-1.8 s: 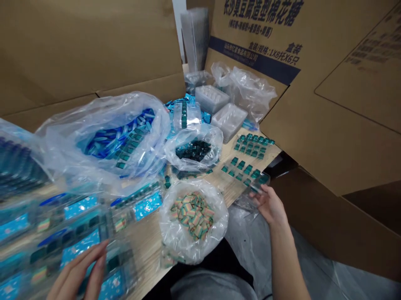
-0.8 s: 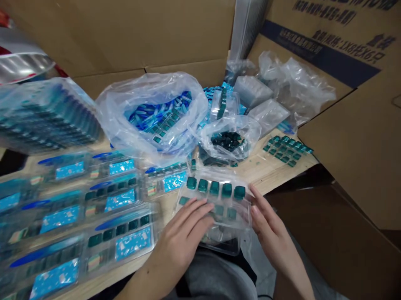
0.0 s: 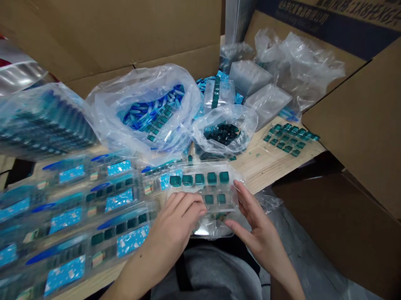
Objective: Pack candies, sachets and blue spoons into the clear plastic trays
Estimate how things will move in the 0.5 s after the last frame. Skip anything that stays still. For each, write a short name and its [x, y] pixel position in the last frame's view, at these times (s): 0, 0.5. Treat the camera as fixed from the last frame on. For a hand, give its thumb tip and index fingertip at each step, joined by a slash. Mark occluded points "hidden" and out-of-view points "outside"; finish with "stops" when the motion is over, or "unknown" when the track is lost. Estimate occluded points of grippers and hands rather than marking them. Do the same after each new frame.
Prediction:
clear tray with five green candies: [204, 205] [216, 209]
left hand: [202, 209]/[206, 213] [193, 215]/[203, 217]
right hand: [228, 218]/[238, 184] [238, 218]/[236, 199]

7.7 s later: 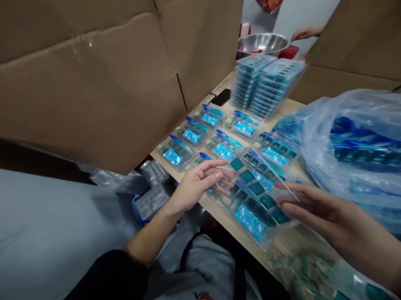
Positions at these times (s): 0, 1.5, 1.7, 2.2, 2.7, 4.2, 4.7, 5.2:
clear tray with five green candies: [256, 193] [208, 174] [206, 177] stops
clear tray with five green candies: hidden hidden outside outside outside hidden [180, 155] [180, 155]
clear tray with five green candies: hidden hidden outside outside outside outside outside [357, 176]
left hand: [225, 171]/[228, 162] [199, 169]/[203, 162] [239, 201]/[253, 194] outside outside [301, 218]/[318, 196] outside [349, 202]/[362, 123]
right hand: [269, 194]/[263, 184] [246, 167]/[239, 164] outside outside unknown

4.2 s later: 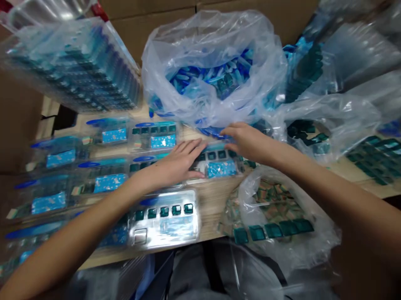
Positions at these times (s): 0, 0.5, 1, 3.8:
clear tray with five green candies: [273, 236] [274, 231] [76, 173] [41, 188]
left hand: [204, 177]/[206, 145] [310, 296]/[319, 258] unknown
right hand: [225, 146]/[215, 140] [314, 169]/[297, 159] [223, 141]/[208, 134] [319, 13]/outside

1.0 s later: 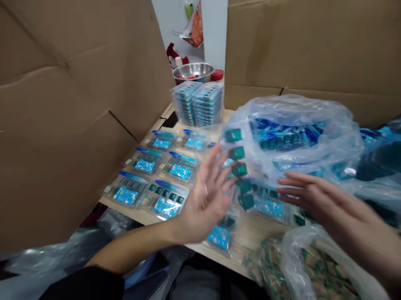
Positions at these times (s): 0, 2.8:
clear tray with five green candies: [238, 169] [183, 163]
left hand: [232, 193]/[216, 136] [218, 162]/[220, 159]
right hand: [301, 187]/[284, 178] [399, 136]/outside

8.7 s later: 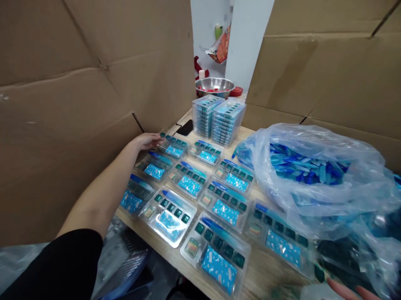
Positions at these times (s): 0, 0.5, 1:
clear tray with five green candies: [172, 145] [182, 150] hidden

